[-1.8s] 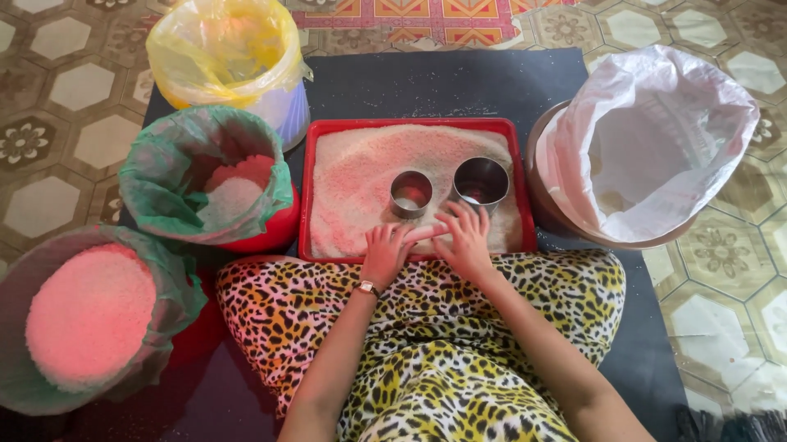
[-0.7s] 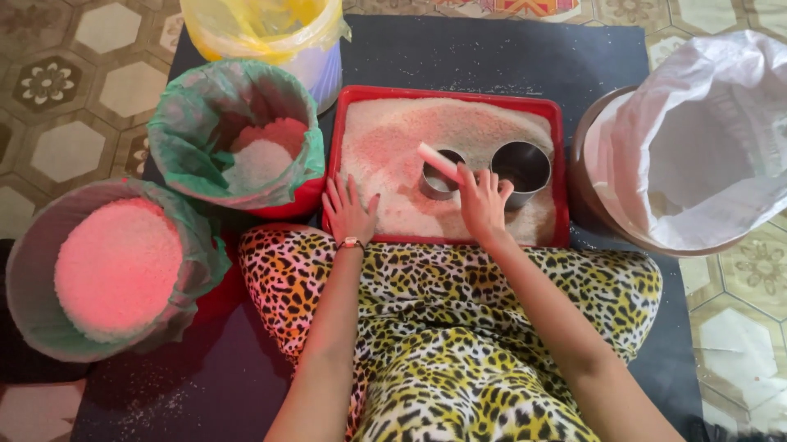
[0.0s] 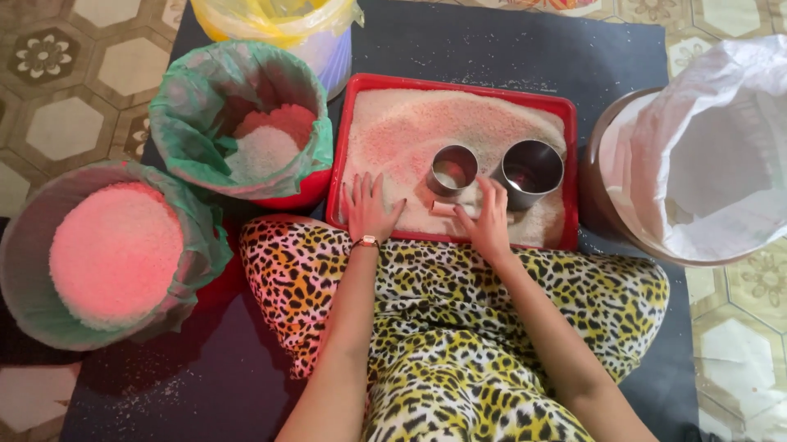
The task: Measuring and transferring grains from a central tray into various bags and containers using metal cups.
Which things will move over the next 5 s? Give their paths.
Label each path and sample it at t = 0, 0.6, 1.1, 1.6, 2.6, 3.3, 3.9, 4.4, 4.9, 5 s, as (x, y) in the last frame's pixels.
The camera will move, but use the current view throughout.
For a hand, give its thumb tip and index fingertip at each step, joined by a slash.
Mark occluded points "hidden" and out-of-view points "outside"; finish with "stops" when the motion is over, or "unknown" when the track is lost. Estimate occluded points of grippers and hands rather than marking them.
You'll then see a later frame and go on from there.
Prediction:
small steel cup: (453, 171) (430, 156) (330, 61) (247, 31) (418, 176) (417, 178) (417, 179) (418, 175) (416, 177) (423, 178)
large dark metal cup: (530, 172) (530, 172) (530, 172) (530, 172) (530, 172) (485, 163) (551, 111) (510, 155) (522, 169) (512, 169)
white leveling tube: (453, 211) (472, 219) stops
left hand: (406, 204)/(381, 175) (400, 202)/(383, 179) (400, 201)/(382, 180) (403, 200)/(383, 179) (418, 188)/(400, 180) (402, 186)/(398, 189) (403, 186)/(398, 187) (405, 183)/(402, 183) (414, 171)/(411, 173) (425, 172)/(422, 175)
right hand: (454, 212)/(477, 177) (409, 176)/(451, 133) (338, 101)/(328, 20) (236, 72)/(192, 69) (448, 169)/(462, 138) (483, 169)/(514, 154) (518, 133)/(538, 102) (493, 200)/(495, 153) (485, 185)/(528, 160) (479, 187)/(519, 162)

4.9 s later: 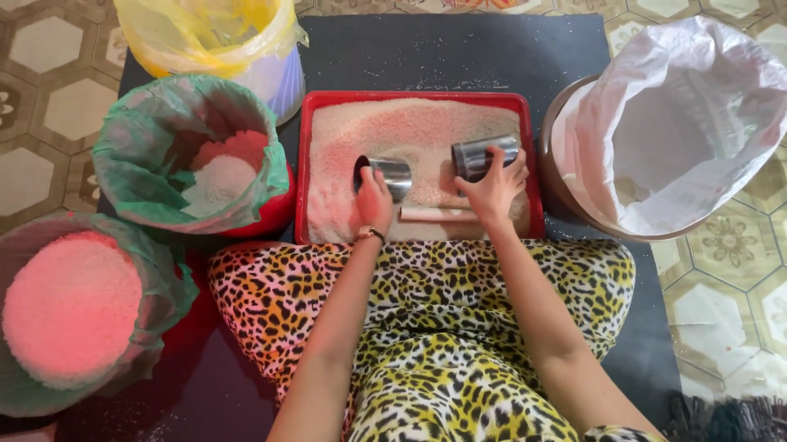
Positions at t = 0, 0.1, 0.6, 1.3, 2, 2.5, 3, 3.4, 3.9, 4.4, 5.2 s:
small steel cup: (384, 177) (391, 178) (405, 156) (420, 169) (427, 167) (427, 167) (427, 167) (427, 167) (427, 167) (429, 167) (357, 156)
large dark metal cup: (484, 158) (475, 159) (475, 166) (499, 166) (489, 126) (480, 124) (492, 139) (496, 148) stops
white leveling tube: (438, 215) (438, 215) (438, 215) (438, 215) (438, 215) (438, 215) (445, 210) (435, 163) (447, 151) (438, 215) (438, 215)
left hand: (381, 171)/(378, 174) (392, 172)/(390, 175) (417, 158)/(411, 156) (431, 184)/(437, 179) (432, 220)/(430, 207) (440, 221)/(440, 206) (428, 218)/(427, 204) (414, 177)/(415, 159) (420, 164)/(426, 147) (444, 193)/(415, 146) (393, 175)/(324, 134)
right hand: (451, 178)/(489, 149) (446, 181)/(482, 151) (460, 173)/(501, 157) (494, 170)/(535, 163) (456, 163)/(492, 123) (447, 159)/(481, 122) (469, 156)/(511, 127) (520, 151)/(522, 154) (494, 194)/(501, 193) (486, 197)/(496, 198) (487, 200)/(494, 202)

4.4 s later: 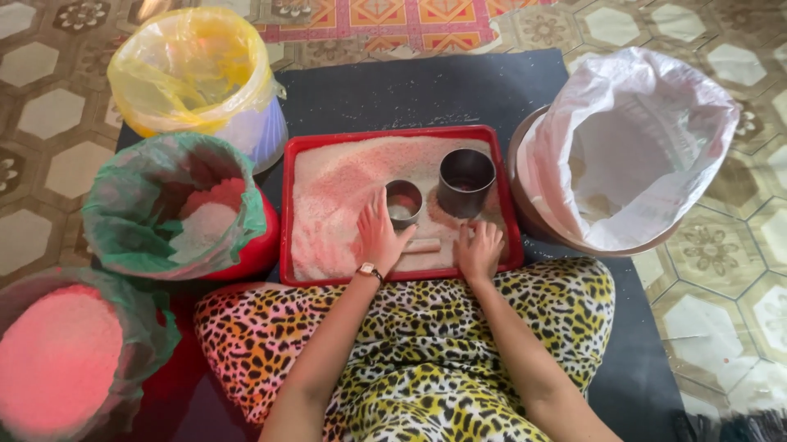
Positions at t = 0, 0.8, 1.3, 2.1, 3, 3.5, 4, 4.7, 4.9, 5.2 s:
small steel cup: (401, 204) (324, 202) (81, 321) (166, 239) (261, 168) (353, 213) (350, 220) (371, 204) (381, 209) (379, 202)
large dark metal cup: (466, 182) (466, 182) (466, 182) (466, 182) (466, 182) (446, 190) (439, 195) (446, 179) (436, 188) (436, 194)
left hand: (417, 228)/(384, 186) (359, 218)/(289, 185) (146, 311)/(14, 323) (171, 270)/(149, 203) (287, 199)/(247, 150) (368, 208)/(358, 212) (343, 214)/(332, 210) (376, 200)/(359, 197) (393, 209)/(371, 202) (392, 202)/(377, 197)
right hand: (461, 227)/(471, 228) (461, 230)/(468, 232) (463, 233)/(470, 232) (457, 234)/(466, 235) (465, 213)/(481, 211) (445, 201)/(475, 187) (427, 205)/(453, 171) (420, 201)/(451, 168) (413, 206)/(444, 173) (418, 201)/(450, 173)

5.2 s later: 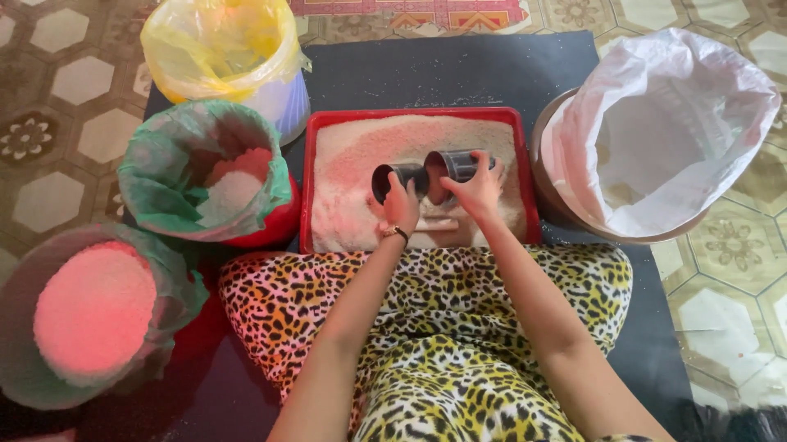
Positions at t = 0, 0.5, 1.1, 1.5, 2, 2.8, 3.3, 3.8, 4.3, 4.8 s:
small steel cup: (398, 182) (409, 169) (411, 175) (417, 184) (417, 184) (417, 184) (417, 184) (417, 184) (417, 186) (371, 152)
large dark metal cup: (457, 173) (475, 167) (466, 129) (455, 128) (469, 152) (482, 174) stops
white leveling tube: (434, 225) (434, 225) (434, 225) (434, 225) (434, 230) (414, 218) (409, 151) (404, 179) (439, 237) (439, 237)
left hand: (413, 181)/(397, 176) (420, 186)/(426, 172) (434, 197)/(429, 182) (424, 238)/(420, 225) (423, 238)/(423, 221) (418, 223)/(411, 207) (382, 214)/(363, 200) (381, 213)/(364, 210) stops
right hand: (439, 180)/(472, 154) (467, 167)/(504, 150) (444, 162)/(479, 116) (435, 167)/(458, 116) (449, 163)/(494, 131) (419, 224)/(417, 209) (434, 174)/(432, 158) (440, 193)/(429, 176) (415, 216)/(425, 188) (354, 173)/(386, 158)

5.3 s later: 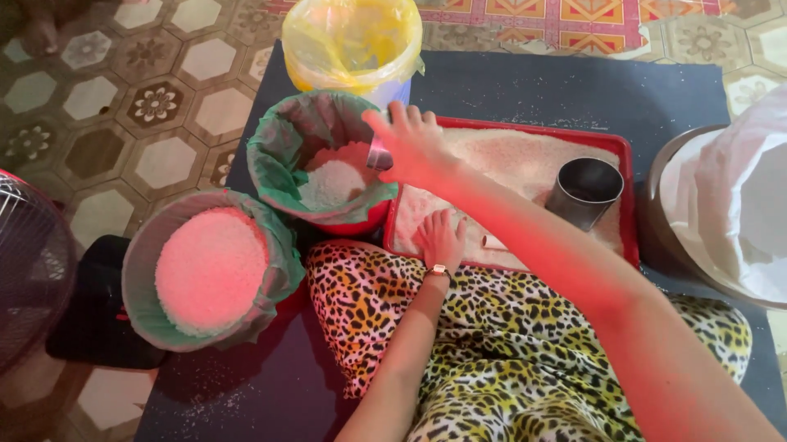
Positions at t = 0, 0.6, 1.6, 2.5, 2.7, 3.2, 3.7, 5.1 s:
small steel cup: (384, 147) (354, 99) (489, 191) (481, 200) (481, 200) (482, 196) (454, 194) (507, 207)
large dark metal cup: (583, 193) (583, 193) (583, 193) (559, 192) (557, 193) (564, 202) (583, 209) (583, 210)
left hand: (466, 220)/(451, 215) (453, 239)/(447, 231) (477, 228)/(447, 204) (465, 226)/(462, 223) (462, 224)/(458, 226) (477, 215)/(466, 215) (448, 197)/(441, 193) (495, 216)/(494, 214)
right hand: (392, 175)/(371, 118) (328, 134)/(307, 102) (484, 219)/(475, 195) (555, 197)/(589, 177) (548, 200)/(587, 182) (532, 229)/(587, 198) (536, 226)/(589, 207) (560, 222)/(614, 204)

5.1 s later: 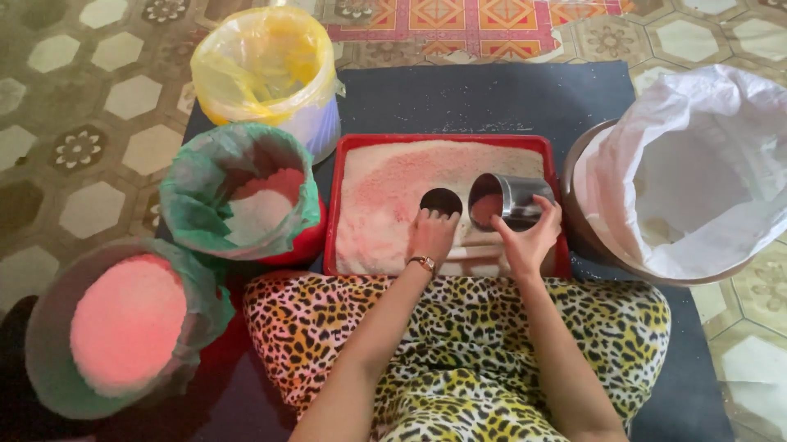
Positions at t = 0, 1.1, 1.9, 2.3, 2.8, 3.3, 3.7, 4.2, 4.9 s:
small steel cup: (440, 207) (424, 211) (424, 211) (424, 211) (424, 211) (424, 211) (424, 211) (429, 210) (425, 205)
large dark metal cup: (508, 203) (478, 159) (499, 194) stops
white leveling tube: (470, 253) (470, 253) (443, 253) (429, 257) (417, 211) (416, 187) (406, 226) (423, 259) (423, 259)
left hand: (435, 217)/(434, 215) (349, 245)/(323, 247) (389, 254)/(361, 228) (402, 241)/(378, 220) (400, 243)/(381, 214) (402, 238)/(383, 212) (404, 238)/(383, 213) (408, 236)/(387, 211) (406, 243)/(403, 205)
right hand: (489, 216)/(534, 194) (460, 197)/(484, 158) (472, 246)/(479, 231) (444, 263)/(438, 248) (443, 218)/(442, 206) (438, 197)/(438, 186) (434, 234)/(430, 218) (418, 232)/(448, 193) (407, 209)/(450, 176)

